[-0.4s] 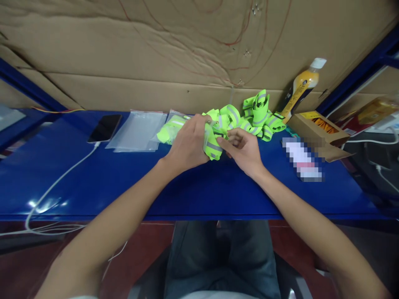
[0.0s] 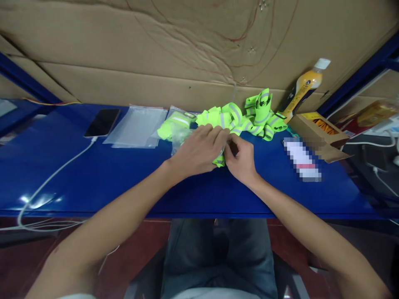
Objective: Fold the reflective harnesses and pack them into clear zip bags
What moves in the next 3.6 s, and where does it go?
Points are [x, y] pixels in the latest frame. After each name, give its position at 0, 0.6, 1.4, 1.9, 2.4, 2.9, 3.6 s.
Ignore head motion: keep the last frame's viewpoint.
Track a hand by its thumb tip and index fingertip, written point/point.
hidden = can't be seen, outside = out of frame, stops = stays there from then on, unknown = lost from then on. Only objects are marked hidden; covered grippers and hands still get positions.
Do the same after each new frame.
folded neon green reflective harness: [219, 156] [218, 145] [216, 130] [214, 151] [215, 147] [215, 146] [211, 143]
clear zip bag: [201, 145] [208, 136] [218, 124] [210, 149] [213, 141] [215, 139] [211, 133]
left hand: [210, 153]/[225, 135] [222, 154]/[241, 131] [227, 151]/[215, 111] [223, 126]/[216, 130] [216, 114]/[214, 116] [213, 117]/[210, 121] [217, 116]/[212, 117]
right hand: [219, 144]/[224, 149] [212, 150]/[221, 155] [227, 133]/[225, 129] [224, 135]/[232, 134] [213, 131]/[231, 144] [209, 138]/[213, 138] [203, 149]/[205, 141]

